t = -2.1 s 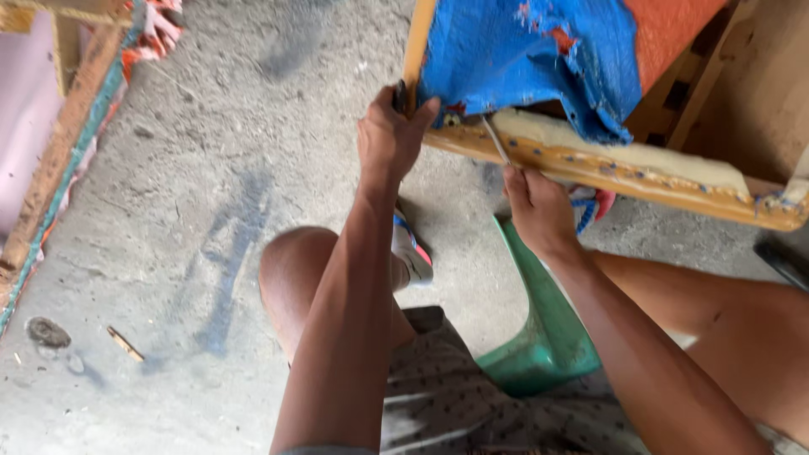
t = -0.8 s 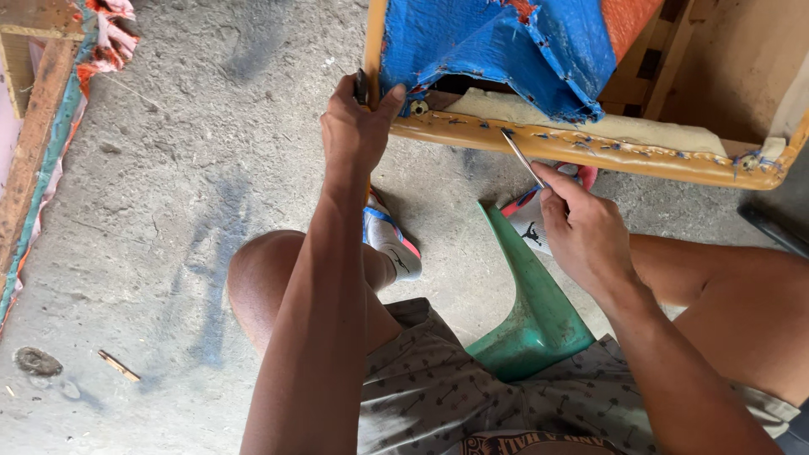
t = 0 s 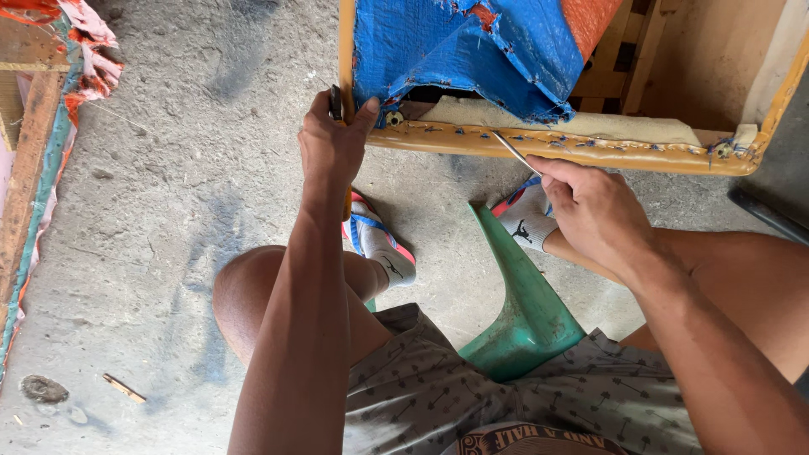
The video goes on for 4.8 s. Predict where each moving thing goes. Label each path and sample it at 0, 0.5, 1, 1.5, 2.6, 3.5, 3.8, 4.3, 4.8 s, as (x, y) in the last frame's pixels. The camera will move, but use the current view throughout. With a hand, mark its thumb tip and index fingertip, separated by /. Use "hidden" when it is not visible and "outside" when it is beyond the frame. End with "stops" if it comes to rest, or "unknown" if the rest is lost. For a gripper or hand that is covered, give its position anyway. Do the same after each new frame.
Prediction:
metal screwdriver with whitish handle end: (538, 173) (546, 173) (506, 202) (514, 187) (488, 174) (488, 187) (490, 196) (479, 189) (486, 193)
orange-handled cutting pliers: (338, 111) (344, 89) (347, 100) (341, 103) (344, 112) (341, 116) (343, 125) (341, 120) (336, 120)
left hand: (380, 99)/(350, 107) (384, 84)/(357, 101) (389, 84)/(360, 99) (385, 88)/(356, 103) (380, 93)/(358, 111) (375, 97)/(354, 113) (375, 101)/(353, 116) (377, 92)/(354, 109) (374, 90)/(350, 105)
right hand: (546, 182)/(528, 157) (549, 177)/(543, 159) (502, 208)/(497, 187) (516, 198)/(510, 170) (483, 161)/(482, 143) (494, 190)/(477, 203) (483, 184)/(483, 183) (479, 182)/(463, 196) (486, 195)/(468, 188)

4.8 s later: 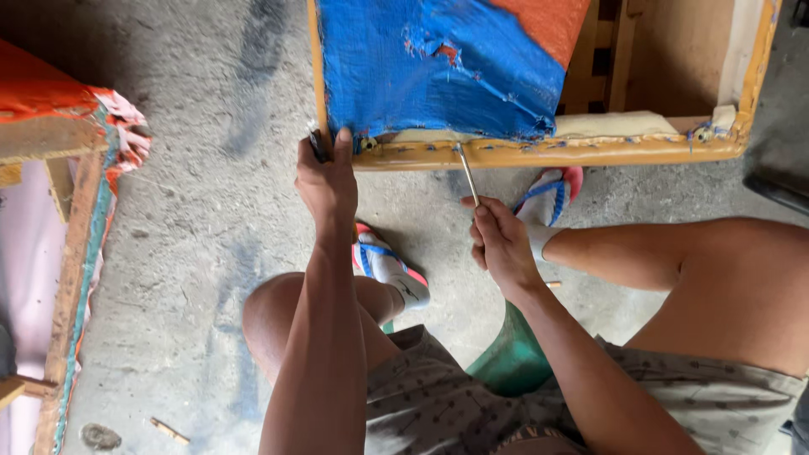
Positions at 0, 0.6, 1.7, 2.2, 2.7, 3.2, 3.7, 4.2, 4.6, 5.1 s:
metal screwdriver with whitish handle end: (475, 200) (468, 211) (470, 212) (470, 215) (471, 203) (476, 196) (463, 202) (455, 209) stops
orange-handled cutting pliers: (319, 149) (322, 150) (327, 154) (329, 151) (332, 152) (333, 152) (337, 155) stops
left hand: (349, 116)/(331, 134) (353, 119)/(338, 140) (350, 122)/(338, 137) (354, 123)/(340, 137) (357, 123)/(342, 136) (358, 123)/(341, 135) (358, 134)/(348, 144) stops
right hand: (476, 202)/(458, 197) (472, 216)/(451, 219) (471, 203)/(452, 221) (474, 229)/(459, 219) (475, 212)/(466, 190) (481, 203)/(469, 177) (450, 193)/(445, 175) (447, 204)/(436, 193) (460, 221)/(444, 220) (460, 214)/(440, 217)

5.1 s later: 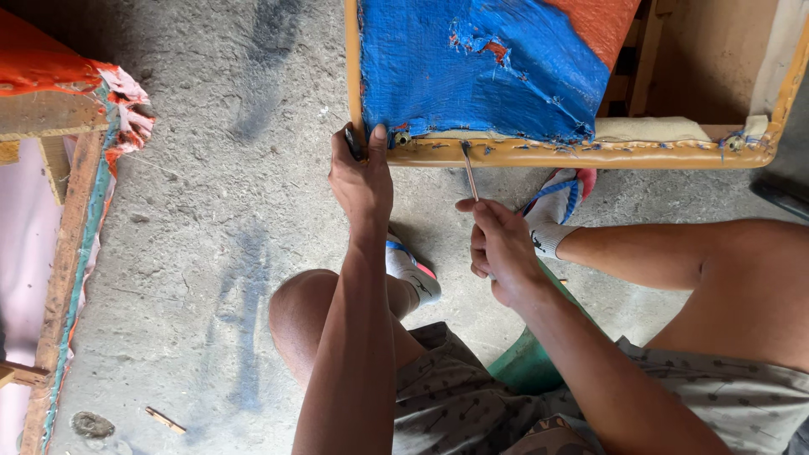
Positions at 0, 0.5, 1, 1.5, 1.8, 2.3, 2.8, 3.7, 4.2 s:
metal screwdriver with whitish handle end: (477, 198) (475, 198) (460, 195) (471, 177) (457, 212) (462, 201) (466, 199) (475, 197) (490, 213)
right hand: (481, 206)/(459, 208) (477, 202)/(455, 207) (457, 175)/(433, 188) (463, 151)/(443, 180) (456, 223)/(444, 203) (467, 212)/(444, 203) (469, 206)/(447, 195) (477, 202)/(457, 190) (482, 224)/(480, 212)

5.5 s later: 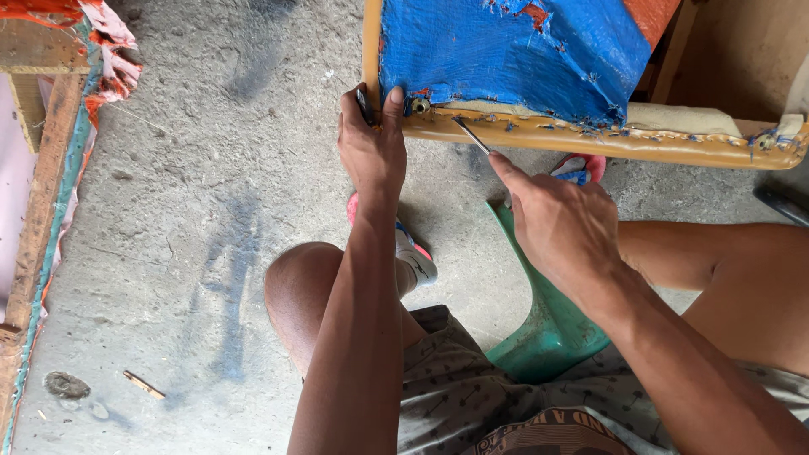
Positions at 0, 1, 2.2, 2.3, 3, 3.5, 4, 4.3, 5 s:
metal screwdriver with whitish handle end: (493, 157) (463, 162) (515, 183) (499, 183) (514, 187) (407, 121) (470, 172) (369, 54) (427, 42)
orange-handled cutting pliers: (367, 109) (367, 107) (507, 193) (486, 188) (530, 244) (558, 235) (612, 206) (542, 186) (523, 182)
left hand: (397, 88)/(368, 89) (401, 92)/(375, 102) (522, 194)/(527, 168) (518, 174)/(506, 172) (539, 185)/(528, 183) (429, 107)/(442, 122) (542, 198)/(507, 178) (411, 49)/(381, 75) (471, 35)/(426, 66)
right hand: (519, 190)/(497, 162) (461, 187)/(472, 144) (539, 237)/(551, 176) (549, 242)/(548, 181) (530, 283)/(531, 223) (561, 262)/(551, 230) (598, 244)/(585, 230) (548, 221)/(537, 207) (528, 216)/(504, 200)

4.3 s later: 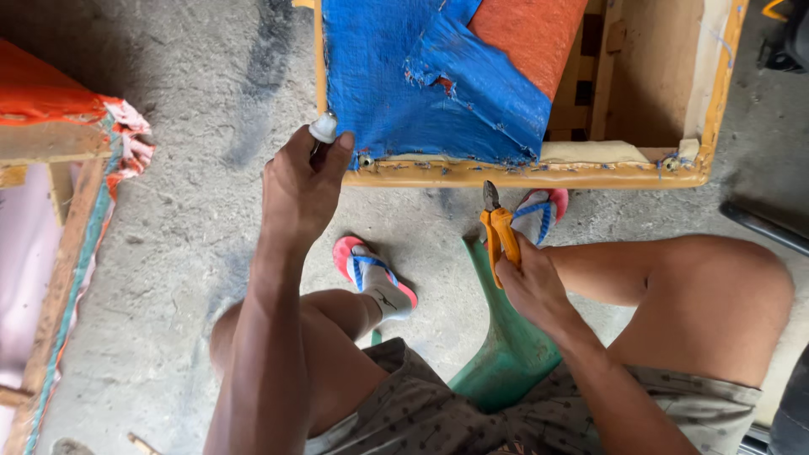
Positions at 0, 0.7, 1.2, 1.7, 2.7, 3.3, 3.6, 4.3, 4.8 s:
metal screwdriver with whitish handle end: (319, 139) (359, 128) (366, 129) (365, 128) (358, 120) (354, 117) (363, 126) (369, 135) (372, 137)
orange-handled cutting pliers: (498, 230) (478, 227) (460, 231) (452, 226) (437, 218) (495, 212) (504, 215) (454, 223) (451, 228)
left hand: (350, 133)/(331, 153) (390, 122)/(363, 145) (400, 125)/(375, 146) (399, 125)/(375, 143) (393, 115)/(367, 135) (387, 112)/(364, 137) (398, 119)/(373, 140) (400, 134)/(380, 149) (403, 138)/(384, 152)
right hand: (506, 261)/(498, 249) (484, 259)/(465, 245) (467, 257)/(436, 250) (463, 256)/(427, 243) (423, 221)/(433, 232) (486, 225)/(504, 217) (497, 229)/(499, 246) (447, 230)/(436, 239) (450, 226)/(423, 235)

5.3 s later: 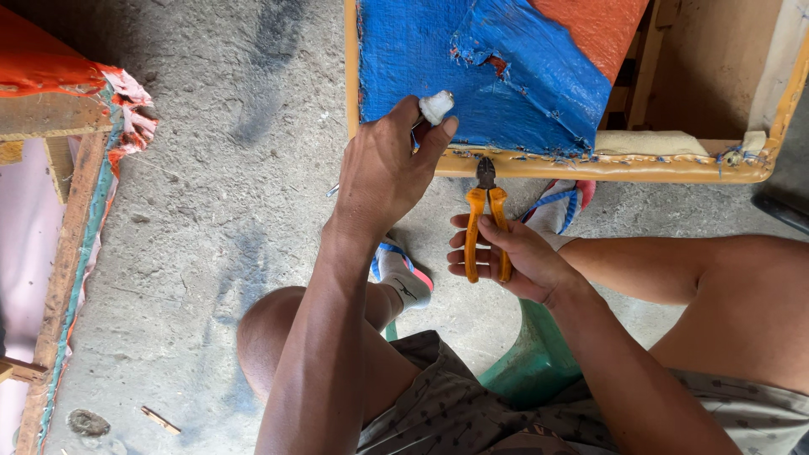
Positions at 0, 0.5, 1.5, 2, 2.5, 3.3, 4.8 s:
orange-handled cutting pliers: (487, 217) (508, 213) (491, 216) (480, 215) (480, 218) (487, 217) (489, 219)
right hand: (484, 216)/(458, 224) (515, 209)/(494, 206) (490, 209)/(470, 218) (471, 204)/(459, 225) (476, 217)/(452, 230) (486, 206)/(465, 230) (486, 210)/(460, 232)

